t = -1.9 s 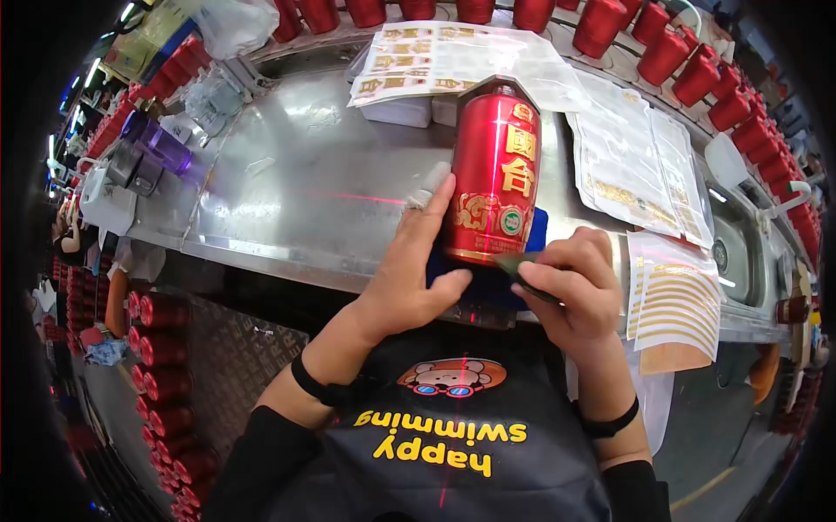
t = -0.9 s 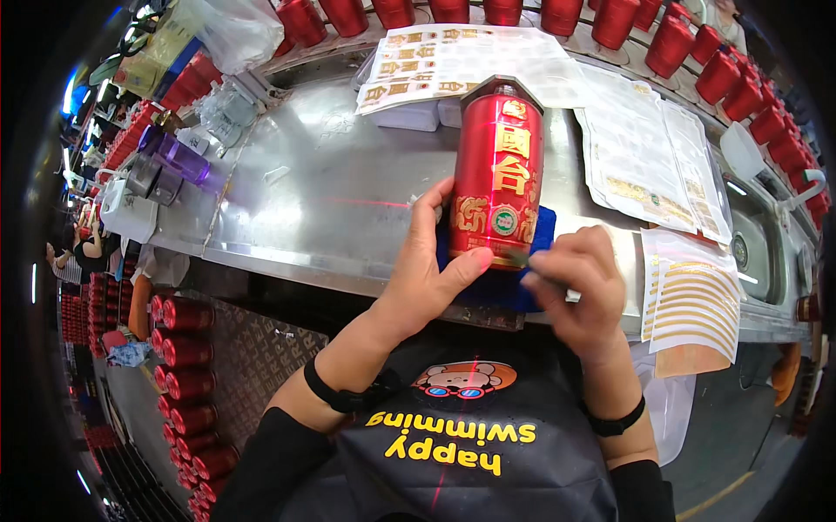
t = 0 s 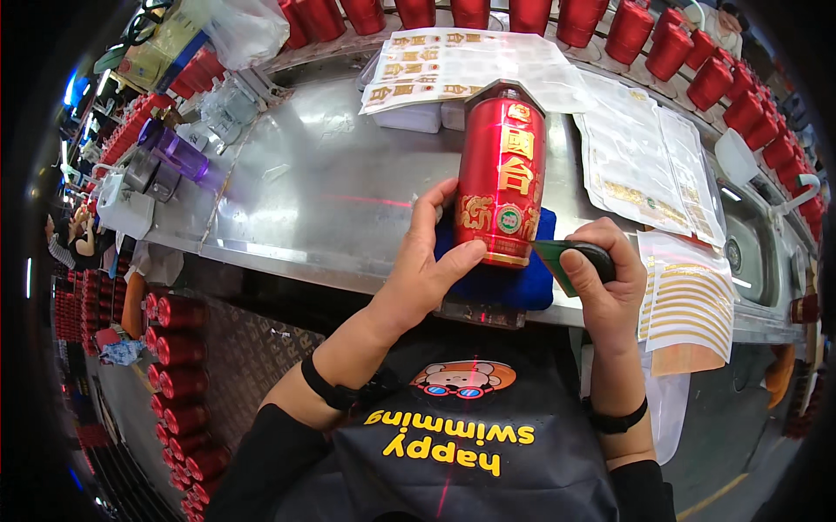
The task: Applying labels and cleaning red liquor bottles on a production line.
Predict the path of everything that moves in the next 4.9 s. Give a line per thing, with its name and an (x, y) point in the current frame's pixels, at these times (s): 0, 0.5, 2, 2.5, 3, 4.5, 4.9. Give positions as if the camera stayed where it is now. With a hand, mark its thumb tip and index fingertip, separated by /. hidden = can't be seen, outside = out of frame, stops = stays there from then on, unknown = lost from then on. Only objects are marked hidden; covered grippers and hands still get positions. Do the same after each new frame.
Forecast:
green squeegee with black grip: (572, 261) (583, 264) (548, 258) hidden hidden (567, 146) (581, 137)
square gold seal decal: hidden hidden (701, 212) (701, 212) hidden (530, 169) (530, 169)
left hand: (482, 246)/(460, 187) (502, 287)/(535, 268) (466, 255)/(439, 191) (461, 276)/(481, 261) (474, 271)/(435, 188) (494, 261)/(477, 171) (509, 157)/(476, 118)
right hand: (557, 259)/(570, 249) (575, 255)/(581, 248) (544, 241)/(554, 235) (706, 211)/(694, 197) (714, 195)/(721, 200) (525, 151)/(542, 144) (539, 132)/(551, 130)

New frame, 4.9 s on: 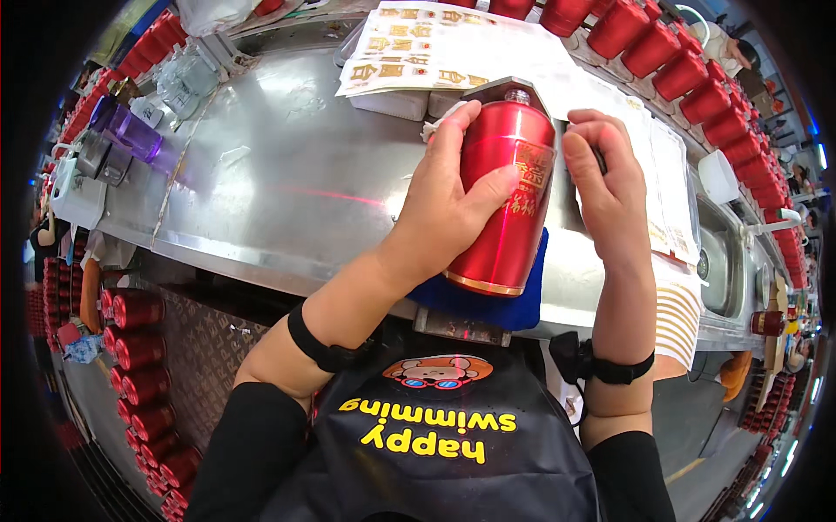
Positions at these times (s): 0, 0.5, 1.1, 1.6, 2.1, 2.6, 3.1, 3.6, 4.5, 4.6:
green squeegee with black grip: (594, 159) (572, 178) (574, 177) (571, 177) (536, 121) (601, 191) (600, 175) (592, 174) (578, 173) (599, 181)
left hand: (516, 170)/(476, 115) (520, 164)/(473, 108) (510, 159)/(476, 104) (507, 141)/(480, 102) (499, 176)/(463, 119) (535, 164)/(478, 94) (497, 122)/(474, 70) (480, 286)/(454, 191) (480, 292)/(466, 195) (483, 283)/(490, 186)
right hand: (551, 146)/(561, 144) (529, 168)/(554, 162) (537, 160)/(552, 163) (533, 163)/(552, 159) (526, 132)/(530, 95) (600, 167)/(605, 165) (594, 159)/(603, 146) (515, 97)/(521, 80) (565, 204)/(573, 192) (587, 171)/(593, 163)

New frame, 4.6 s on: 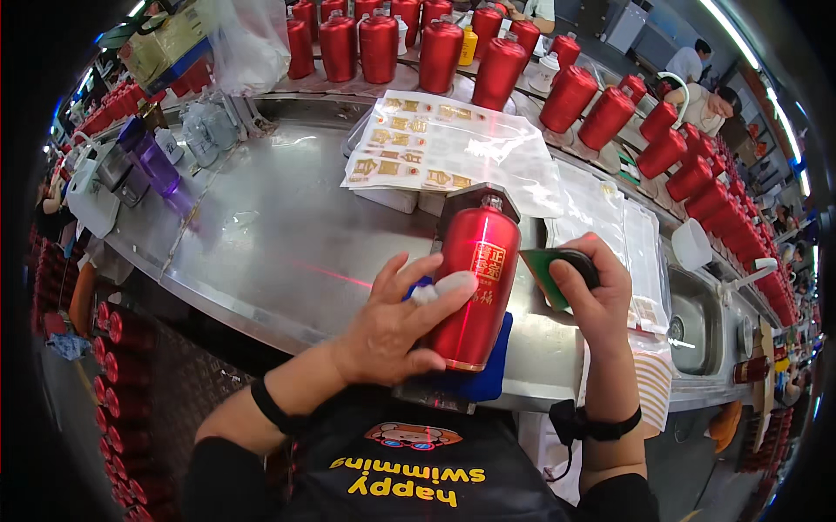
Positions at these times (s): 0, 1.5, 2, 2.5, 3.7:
red liquor bottle with gold band: (473, 284) (398, 353) (145, 449) (139, 451) hidden
square gold seal decal: (487, 270) (423, 340) hidden hidden hidden
left hand: (451, 358)/(461, 279) (346, 243)/(354, 243) (123, 445)/(119, 446) (121, 439)/(120, 448) (457, 366)/(470, 296)
right hand: (546, 264)/(553, 256) (589, 107)/(592, 86) unknown

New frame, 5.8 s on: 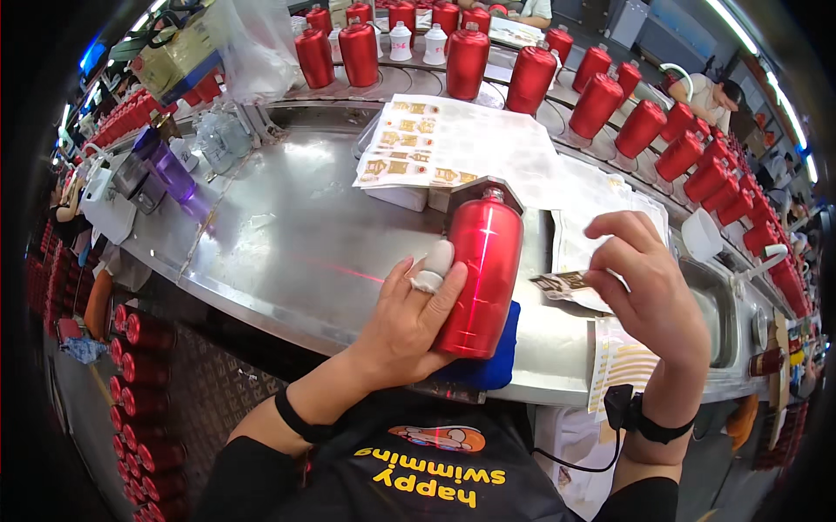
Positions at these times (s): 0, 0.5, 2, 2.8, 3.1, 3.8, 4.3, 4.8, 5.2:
red liquor bottle: (478, 274) (479, 270) (465, 261) (466, 259) (472, 267) stops
green squeegee with black grip: hidden (590, 264) (580, 261) (524, 213) (523, 212) (524, 214) (523, 214) (525, 276) (523, 281)
gold Chinese character decal: (559, 282) (520, 272) (486, 250) (482, 257) (485, 256) stops
left hand: (468, 352)/(466, 260) (512, 280)/(510, 268) (461, 323)/(445, 250) (464, 306)/(438, 220) (481, 274)/(448, 216) (475, 272)/(452, 219) (478, 273)/(452, 219) (472, 269)/(454, 220) (485, 252)/(459, 199)
right hand: (592, 277)/(607, 268) (537, 279)/(551, 260) (538, 252)/(549, 249) (494, 212)/(501, 212) (494, 211)/(501, 211) (493, 212)/(504, 211) (494, 210)/(502, 207) (503, 281)/(525, 230) (491, 286)/(524, 232)

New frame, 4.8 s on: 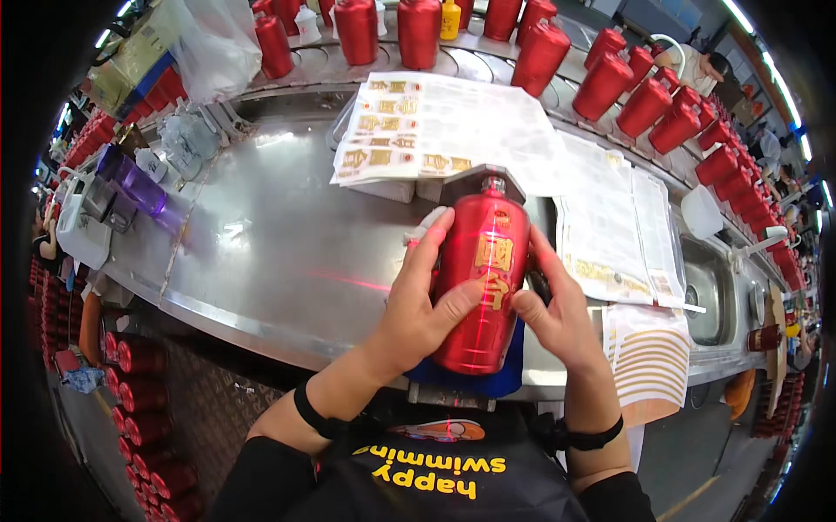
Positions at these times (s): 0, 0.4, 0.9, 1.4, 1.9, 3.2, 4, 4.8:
left hand: (476, 283)/(451, 219) (490, 261)/(455, 194) (492, 267)/(457, 194) (484, 244)/(461, 191) (485, 221)/(474, 190) (488, 215)/(481, 193) (486, 212)/(481, 179) (489, 248)/(506, 198)
right hand: (513, 295)/(533, 227) (499, 302)/(531, 228) (494, 307)/(533, 228) (508, 279)/(534, 222) (502, 265)/(530, 217) (502, 270)/(530, 219) stops

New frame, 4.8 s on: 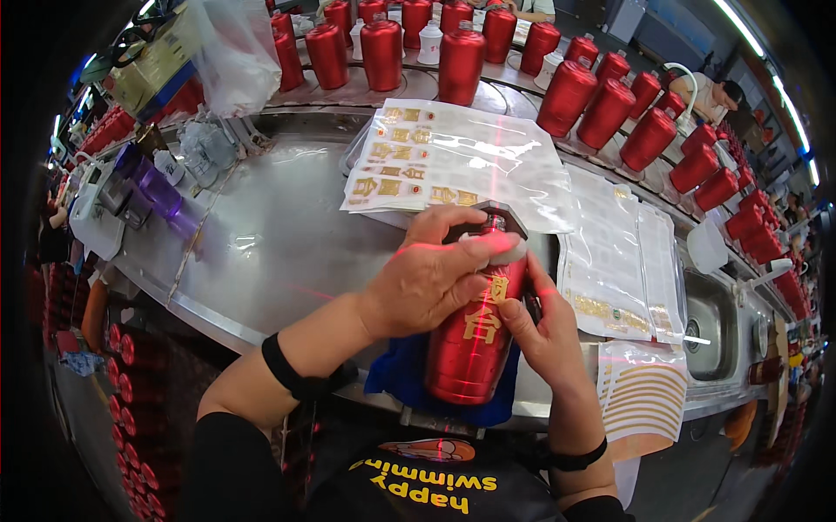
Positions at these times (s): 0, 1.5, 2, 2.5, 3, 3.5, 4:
green squeegee with black grip: (530, 308) (549, 303) (553, 339) (544, 332) (534, 325) hidden hidden
gold Chinese character decal: (487, 303) (484, 298) (484, 298) (487, 297) (484, 288) (458, 287) (455, 283)
left hand: (485, 280)/(504, 233) (456, 410)/(476, 361) (479, 316)/(501, 265) (462, 403)/(446, 320) (455, 389)/(432, 310) (442, 389)/(414, 308) (441, 388)/(411, 308)
right hand: (499, 307)/(525, 255) (545, 279)/(551, 278) (556, 322)/(556, 318) (506, 239)/(521, 220) (530, 326)/(537, 313) (652, 344)/(639, 321) (648, 335)/(648, 330)

